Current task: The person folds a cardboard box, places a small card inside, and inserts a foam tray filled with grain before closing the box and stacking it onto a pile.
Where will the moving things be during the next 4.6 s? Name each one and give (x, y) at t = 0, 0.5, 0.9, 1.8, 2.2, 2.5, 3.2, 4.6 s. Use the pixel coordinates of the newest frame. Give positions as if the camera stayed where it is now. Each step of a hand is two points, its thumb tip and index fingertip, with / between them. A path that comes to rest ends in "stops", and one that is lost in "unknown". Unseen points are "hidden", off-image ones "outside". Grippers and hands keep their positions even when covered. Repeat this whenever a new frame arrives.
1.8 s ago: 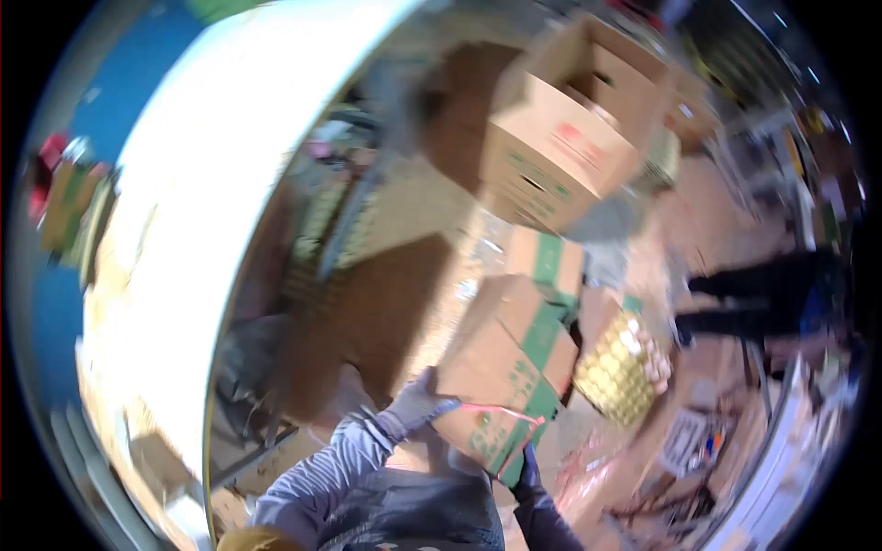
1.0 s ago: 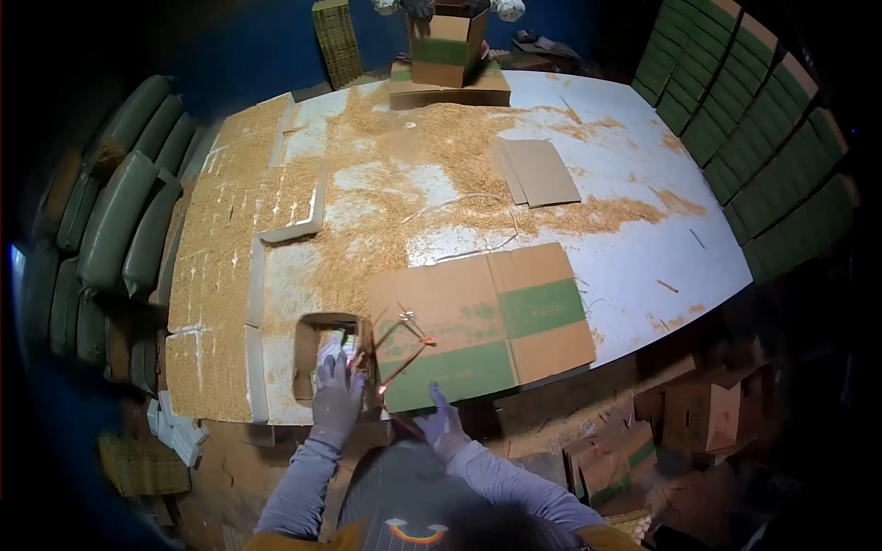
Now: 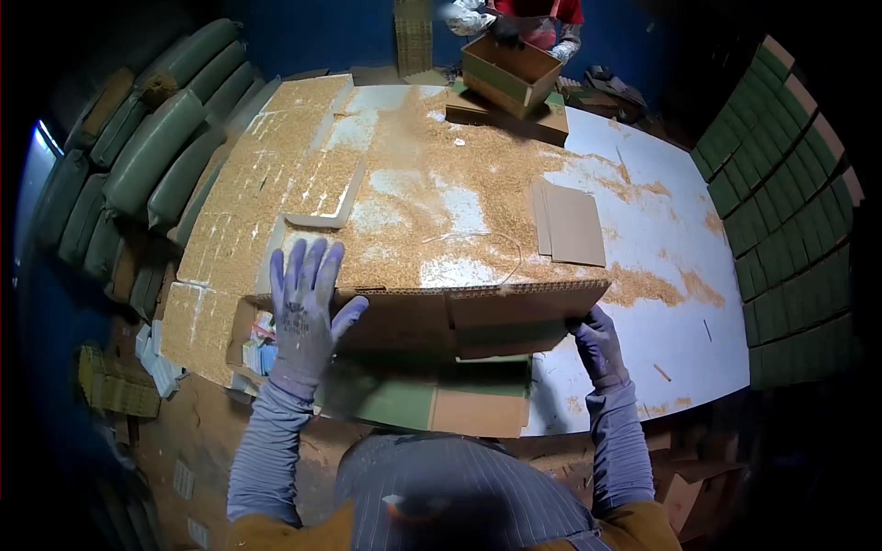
brown and green cardboard box: (441, 324) (425, 353) (426, 367) (445, 350) (469, 362) (462, 367) (456, 366) (422, 337)
foam tray of grain: (218, 335) (218, 335) (218, 335) (218, 335) (218, 335) (206, 341) (305, 274) (417, 346)
cardboard divider sheet: (573, 225) (573, 225) (573, 225) (573, 225) (573, 225) (573, 225) (573, 225) (546, 228)
left hand: (362, 302)/(341, 255) (358, 311)/(361, 281) (421, 341)/(462, 336) (373, 301)/(376, 298) (202, 359)/(194, 364) (199, 356)/(194, 370) (220, 296)/(248, 290) (353, 346)/(337, 313)
right hand: (570, 318)/(565, 302) (501, 381)/(507, 369) (443, 404)/(438, 390) (519, 309)/(513, 303) (522, 301)/(510, 301) (506, 307)/(496, 300) (515, 292)/(507, 290) (566, 249)/(593, 229)

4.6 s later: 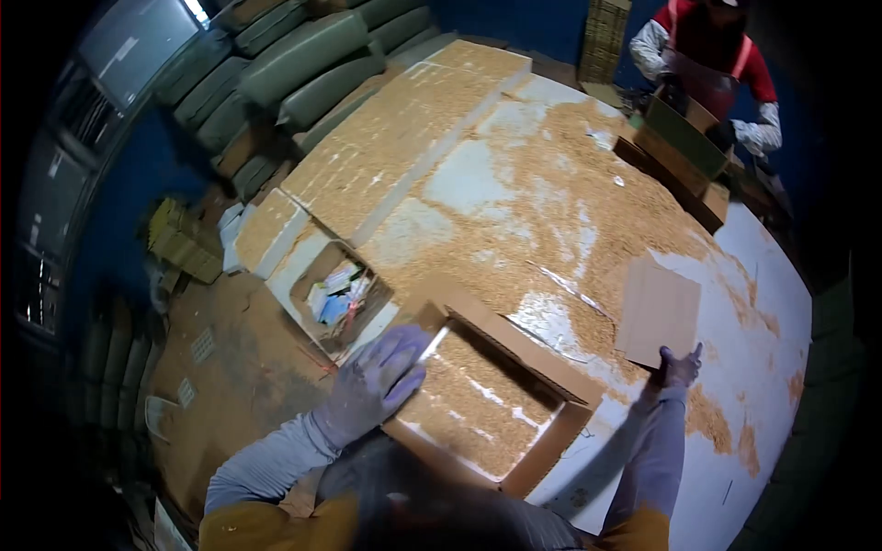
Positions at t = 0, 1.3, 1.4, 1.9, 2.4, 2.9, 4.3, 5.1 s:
brown and green cardboard box: (485, 399) (463, 410) (469, 403) (520, 444) (634, 494) (655, 491) stops
brown and green cardboard box: hidden hidden hidden (434, 351) (483, 380) (482, 379) (472, 430) (522, 396)
cardboard divider sheet: (660, 314) (629, 506) (629, 506) (629, 506) (629, 506) (629, 506) (629, 506) hidden
left hand: (414, 367)/(414, 330) (393, 338)/(412, 310) (410, 350)/(420, 316) (460, 403)/(470, 364) (406, 298)/(407, 284) (383, 305)/(373, 265) (423, 405)/(448, 371) (239, 244)/(232, 245)
right hand: (666, 347)/(700, 340) (574, 448)/(584, 428) (545, 434)/(548, 418) (568, 478)/(585, 456) (657, 534)/(666, 529) (588, 440)/(598, 425) (537, 464)/(585, 430) (619, 395)/(614, 382)

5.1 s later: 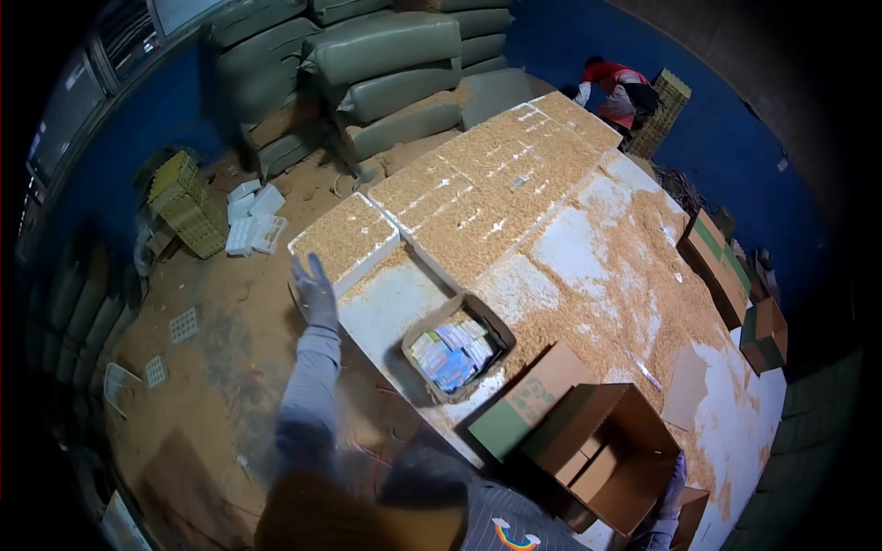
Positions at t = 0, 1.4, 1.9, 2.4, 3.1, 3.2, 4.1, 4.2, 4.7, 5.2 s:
brown and green cardboard box: (606, 455) (587, 466) (587, 466) (587, 466) (602, 452) (609, 448) (606, 451) stops
foam tray of grain: (343, 242) (667, 425) (614, 464) (629, 457) hidden hidden hidden hidden hidden hidden
cardboard divider sheet: (685, 387) (685, 387) (685, 387) (682, 386) (601, 454) (601, 447) (581, 438) (582, 437) (690, 532) (690, 532)
small colorful card: hidden hidden hidden hidden hidden hidden (492, 306) (509, 315) (679, 537) (679, 537)
left hand: (321, 259)/(304, 254) (652, 417)/(654, 397) (579, 442)/(607, 429) (606, 443)/(618, 415) (469, 336)/(456, 327) (470, 337)/(455, 330) (529, 323)/(511, 318) (549, 332)/(533, 328) (519, 336)/(513, 318) (579, 438)/(577, 401)
right hand: (679, 454)/(672, 444) (686, 441)/(674, 434) (682, 432)/(672, 426) (685, 406)/(698, 413) (601, 513)/(596, 498) (604, 498)/(608, 473) (571, 486)/(588, 452) (574, 486)/(592, 452) (627, 460)/(643, 445) (623, 469)/(624, 456)

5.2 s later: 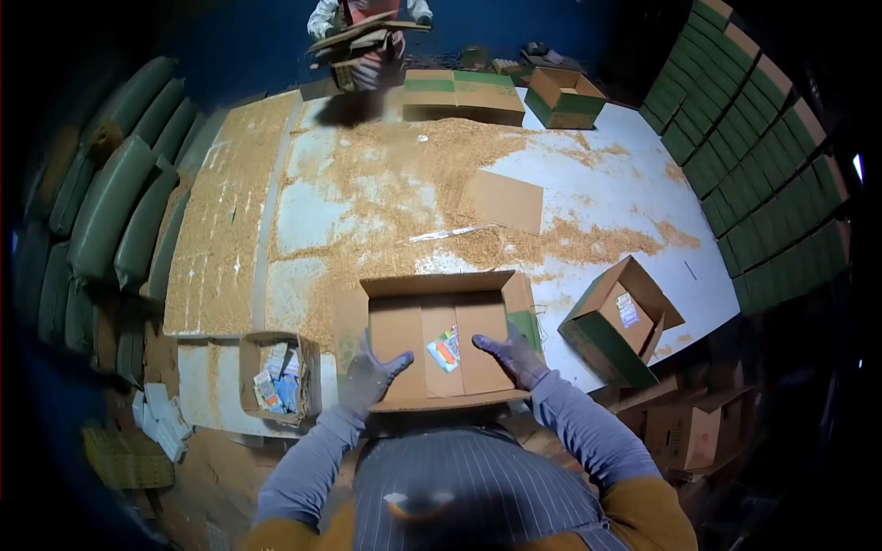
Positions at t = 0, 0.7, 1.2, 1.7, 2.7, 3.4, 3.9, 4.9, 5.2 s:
brown and green cardboard box: (441, 342) (708, 388) (648, 315) (640, 297) stops
brown and green cardboard box: hidden (462, 343) (462, 343) (462, 343) (437, 347) (440, 354) (455, 337) (462, 317) (455, 334)
left hand: (407, 354)/(380, 327) (564, 279)/(550, 263) (584, 312)/(562, 297) (434, 332)/(410, 304) (402, 365)/(377, 337) (378, 356)/(367, 335) (384, 338)/(390, 292) (398, 339)/(398, 300) (329, 307)/(313, 292)
right hand: (480, 337)/(486, 320) (711, 437)/(703, 423) (671, 344)/(664, 336) (567, 388)/(568, 372) (518, 335)/(538, 318) (543, 312)/(545, 277) (511, 360)/(527, 351) (550, 288)/(539, 254) (514, 276)/(512, 279)

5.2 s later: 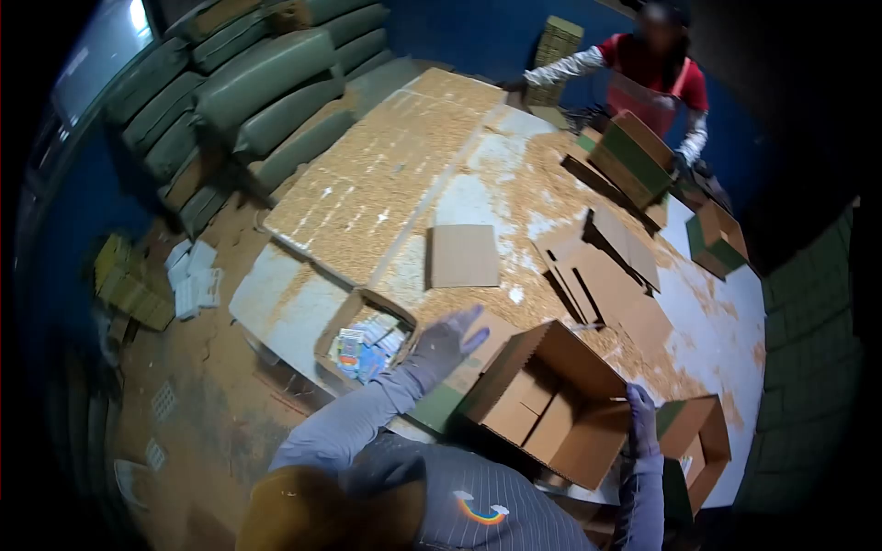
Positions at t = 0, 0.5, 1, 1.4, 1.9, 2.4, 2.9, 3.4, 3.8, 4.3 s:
brown and green cardboard box: (551, 402) (548, 412) (547, 399) (539, 422) (539, 422) (539, 422) (539, 422) (551, 404) (562, 413) (543, 407)
foam tray of grain: (351, 245) (357, 236) (459, 243) (604, 367) (553, 408) (541, 405) (541, 405) hidden hidden hidden
cardboard divider sheet: (463, 256) (463, 256) (463, 256) (463, 256) (463, 256) (457, 244) (547, 370) (556, 415) (602, 420) (602, 420)
small colorful card: hidden hidden hidden hidden hidden hidden hidden (532, 375) (536, 414) (536, 414)
left hand: (476, 323)/(465, 298) (340, 241)/(311, 256) (387, 231)/(407, 236) (570, 353)/(548, 299) (527, 388)/(506, 344) (507, 395)/(510, 381) (362, 356)/(346, 348) (498, 382)/(512, 361) (525, 394)/(534, 357) (517, 394)/(505, 357)
right hand: (627, 385)/(621, 385) (631, 391)/(620, 388) (628, 381)/(619, 380) (635, 370)/(624, 369) (621, 356)/(613, 353) (431, 275)/(433, 265) (603, 421)/(609, 400) (567, 453)/(578, 438) (606, 452)/(617, 428) (569, 426)/(582, 409)

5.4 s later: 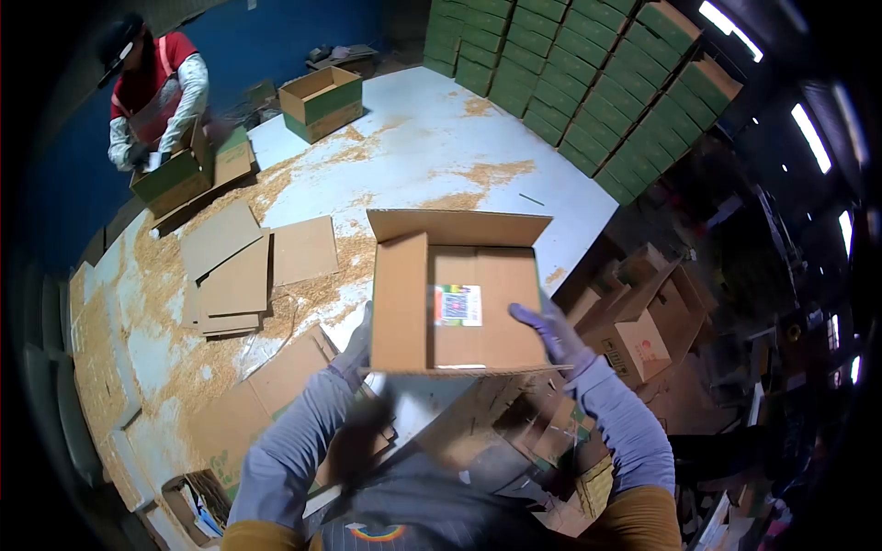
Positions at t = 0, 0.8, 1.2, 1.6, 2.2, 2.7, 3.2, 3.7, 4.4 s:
brown and green cardboard box: (459, 296) (406, 310) stops
brown and green cardboard box: (269, 406) (242, 447) (194, 458) (196, 455) (138, 495) (173, 488) (173, 484) (218, 463) (224, 460)
left hand: (395, 318)/(384, 305) (240, 497)/(211, 482) (195, 498)/(170, 476) (129, 483)/(132, 477) (134, 493)/(121, 464) (167, 445)/(132, 428) (195, 510)/(175, 477) (138, 503)/(124, 492) (107, 501)/(107, 486)
right hand: (520, 300)/(517, 276) (308, 401)/(317, 374) (285, 416)/(288, 403) (299, 366)/(299, 338) (203, 504)/(211, 494) (262, 494)/(222, 482) (203, 448)/(206, 398) (220, 412)/(222, 403) (232, 397)/(233, 386)

